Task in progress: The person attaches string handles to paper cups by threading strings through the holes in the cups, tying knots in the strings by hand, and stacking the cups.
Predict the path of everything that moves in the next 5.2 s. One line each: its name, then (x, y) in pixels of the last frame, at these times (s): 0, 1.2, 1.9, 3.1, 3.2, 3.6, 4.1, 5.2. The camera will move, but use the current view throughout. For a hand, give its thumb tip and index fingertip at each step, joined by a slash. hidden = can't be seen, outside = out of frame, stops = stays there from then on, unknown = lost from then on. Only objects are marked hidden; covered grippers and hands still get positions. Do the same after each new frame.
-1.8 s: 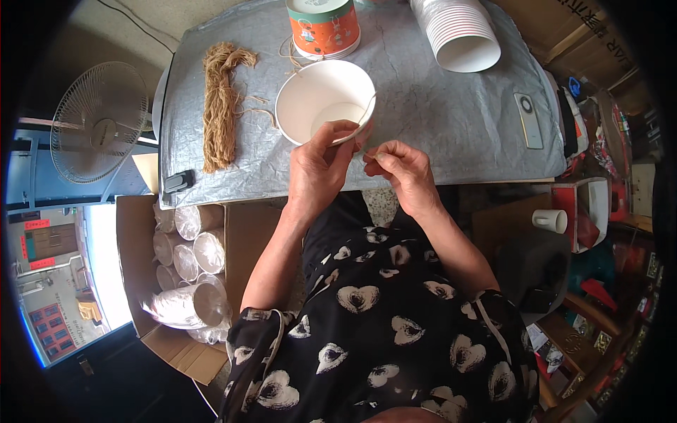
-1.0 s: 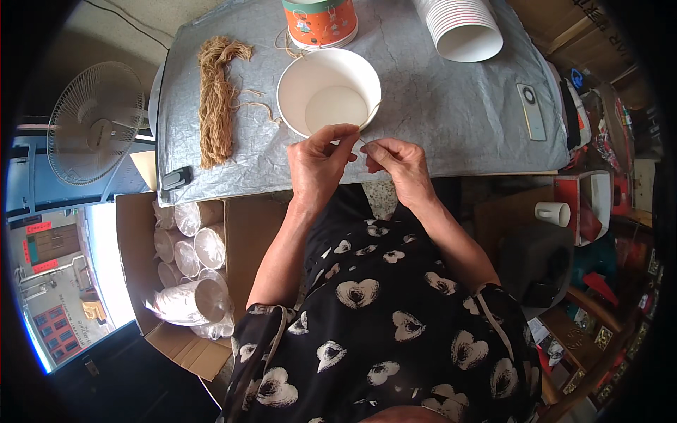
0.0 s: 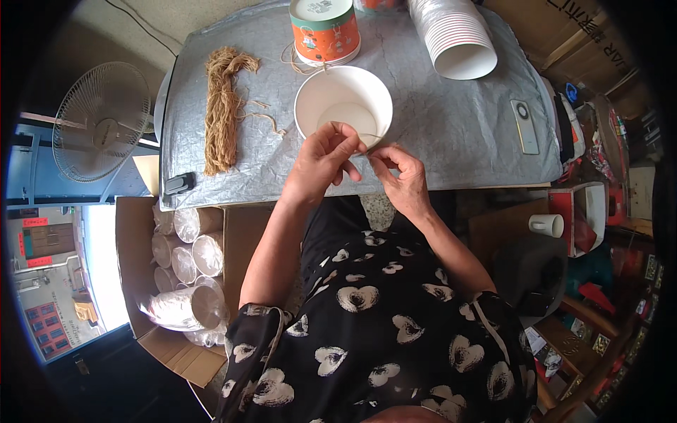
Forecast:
orange paper cup: (344, 107) (291, 111) (299, 113) (330, 110) stops
piece of twine: (366, 135) (366, 131) (362, 114) (368, 125) (366, 123) (365, 124) (359, 132) (371, 131)
left hand: (357, 135)/(357, 137) (345, 130)/(342, 94) (355, 139)/(359, 143) (351, 140)/(348, 134) (351, 138)/(349, 137) (352, 134)/(350, 130) (353, 138)/(356, 133) (364, 143)/(364, 140)
right hand: (372, 161)/(373, 156) (368, 123)/(370, 129) (366, 124)/(369, 127) (368, 113)/(365, 116) (370, 117)/(364, 116) (362, 149)/(362, 136) (367, 140)/(366, 134) (370, 137)/(370, 138)

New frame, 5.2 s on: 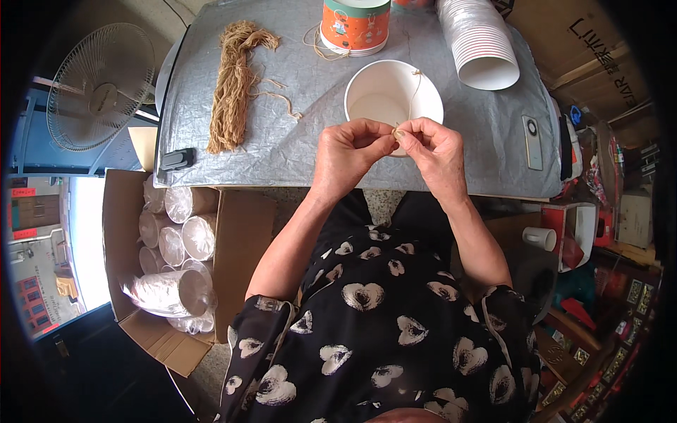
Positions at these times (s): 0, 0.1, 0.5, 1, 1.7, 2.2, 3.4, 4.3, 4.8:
orange paper cup: (394, 100) (394, 100) (394, 100) (394, 100) (394, 100) (394, 100) (394, 100) (442, 130) (441, 99)
piece of twine: (400, 127) (399, 127) (397, 129) (395, 137) (398, 139) (401, 138) (405, 129) (459, 125) (367, 84)
left hand: (392, 138)/(391, 135) (390, 137)/(390, 134) (389, 138)/(387, 137) (390, 143)/(386, 141) (393, 139)/(386, 140) (395, 139)/(389, 141) (396, 141)/(396, 129) (390, 161)/(394, 154) (368, 119)/(376, 112)
right hand: (400, 133)/(397, 134) (400, 131)/(396, 134) (396, 131)/(392, 130) (399, 141)/(394, 137) (406, 140)/(406, 142) (404, 137)/(400, 134) (408, 126)/(406, 131) (478, 119)/(477, 118) (469, 112)/(490, 61)

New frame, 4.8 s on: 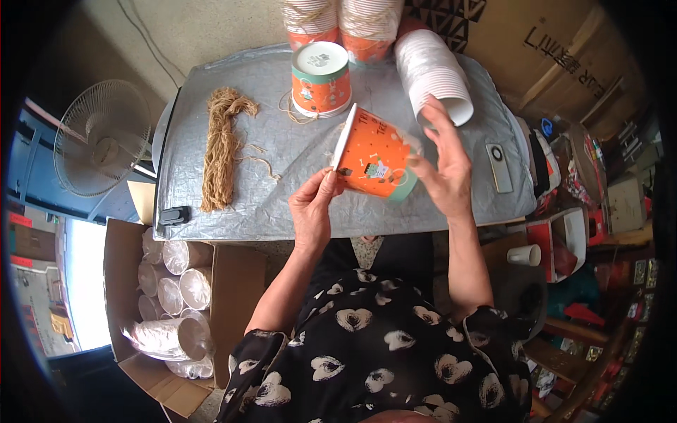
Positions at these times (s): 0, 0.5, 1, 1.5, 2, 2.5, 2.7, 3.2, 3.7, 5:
orange paper cup: (376, 155) (385, 128) (344, 36) (314, 37) (312, 65) (312, 72) (312, 75) (312, 81) (330, 95) (330, 97)
piece of twine: (329, 146) (334, 132) (293, 87) (291, 78) (299, 112) (301, 116) (301, 117) (287, 106) (306, 102) (301, 104)
short stack of orange cups with handles: (320, 80) (320, 80) (320, 80) (320, 80) (320, 80) (320, 80) (320, 80) (312, 112) (319, 122) (322, 126)
left hand: (332, 176)/(339, 169) (351, 162)/(356, 148) (269, 66)/(279, 66) (284, 74)/(289, 75) (285, 99)/(285, 102) (290, 103)/(289, 105) (288, 103)/(287, 106) (289, 104)/(285, 106) (303, 103)/(298, 101) (299, 105)/(298, 104)
right hand: (409, 159)/(428, 108) (444, 148)/(436, 124) (377, 24)/(387, 1) (322, 22)/outside (319, 59)/(323, 27) (315, 75)/(319, 37) (315, 78)/(319, 41) (325, 83)/(321, 48) (363, 105)/(339, 65) (357, 102)/(335, 64)

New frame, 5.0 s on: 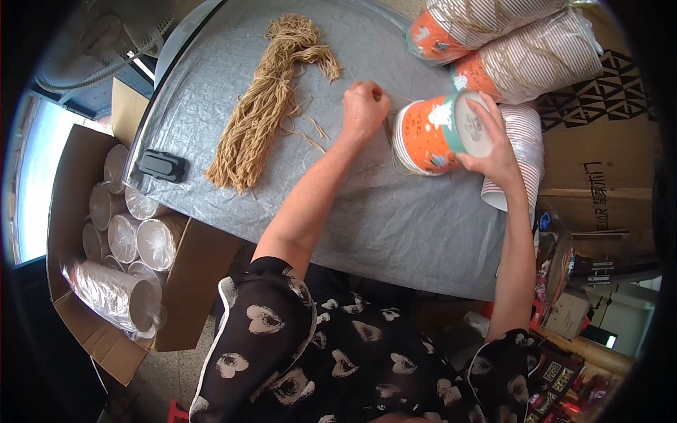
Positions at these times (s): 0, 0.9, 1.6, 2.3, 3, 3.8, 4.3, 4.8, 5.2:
orange paper cup: (442, 132) (432, 94) stops
piece of twine: (389, 102) (368, 89) (372, 102) (376, 113) stops
short stack of orange cups with handles: (404, 146) (405, 123) stops
orange paper cup: (495, 199) (495, 199) (495, 199) (500, 192) (498, 206) (413, 226) (414, 235) (423, 230) (423, 234)
left hand: (381, 97)/(380, 94) (357, 129)/(363, 115) (378, 125)/(381, 120) (497, 189)/(500, 182) (489, 201)/(487, 192) (373, 217)/(377, 198) (378, 212)/(379, 202) (393, 229)/(400, 225) (394, 230)/(397, 230)
right hand: (461, 155)/(470, 101) (462, 161)/(476, 142) (433, 233)/(436, 225) (431, 232)/(436, 228) (429, 230)/(434, 227) (491, 271)/(502, 235) (403, 265)/(454, 221) (390, 249)/(452, 206) (390, 248)/(451, 207)

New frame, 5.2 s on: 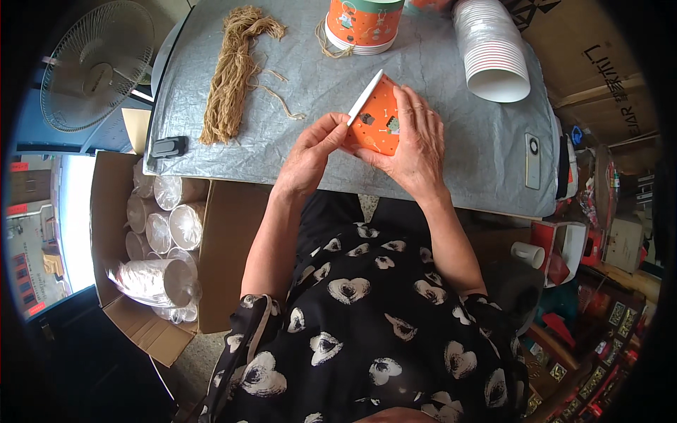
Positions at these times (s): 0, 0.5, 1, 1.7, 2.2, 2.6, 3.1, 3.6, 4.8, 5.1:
orange paper cup: (381, 119) (377, 120) (434, 136) (396, 101) stops
piece of twine: (278, 96) (278, 96) (278, 96) (270, 96) (302, 116) (293, 102) (348, 137) (428, 175) (429, 211) (426, 213)
left hand: (346, 122)/(358, 127) (352, 136)/(353, 131) (291, 145)/(291, 137) (302, 122)/(299, 118) (332, 151)/(330, 145) (323, 134)/(321, 116) (293, 87)/(279, 65) (287, 82)/(275, 61) (374, 209)/(376, 206) (369, 202)/(375, 199)
right hand: (362, 150)/(401, 86) (354, 151)/(400, 87) (412, 176)/(472, 153) (392, 165)/(400, 153) (338, 146)/(337, 145) (340, 141)/(340, 145) (406, 178)/(402, 178) (528, 211)/(526, 211) (383, 212)/(377, 207) (383, 210)/(382, 209)

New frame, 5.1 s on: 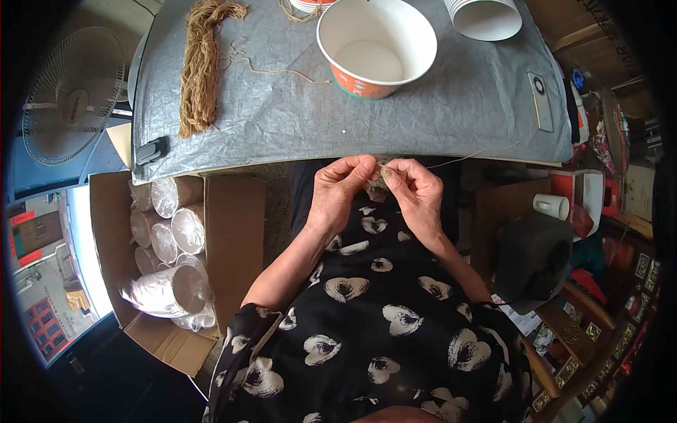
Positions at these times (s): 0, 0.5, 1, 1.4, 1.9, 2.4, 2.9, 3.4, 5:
orange paper cup: (376, 45) (376, 45) (376, 45) (376, 45) (376, 45) (376, 45) (376, 45) (388, 72) (390, 66)
piece of twine: (436, 166) (428, 168) (433, 172) (437, 167) (420, 158) (441, 158) (432, 143) (422, 123) (406, 116)
left hand: (368, 164)/(375, 160) (358, 165)/(377, 183) (374, 180)/(378, 185) (339, 130)/(338, 123) (377, 177)/(382, 173) (392, 155)/(399, 175) (375, 118)/(379, 111) (373, 143)/(387, 128) (376, 135)/(399, 124)
right hand: (386, 171)/(385, 170) (390, 182)/(390, 177) (392, 183)/(393, 179) (397, 181)/(398, 183) (413, 163)/(413, 163) (409, 166)/(410, 161) (443, 139)/(440, 145) (428, 114)/(433, 122) (414, 118)/(410, 111)

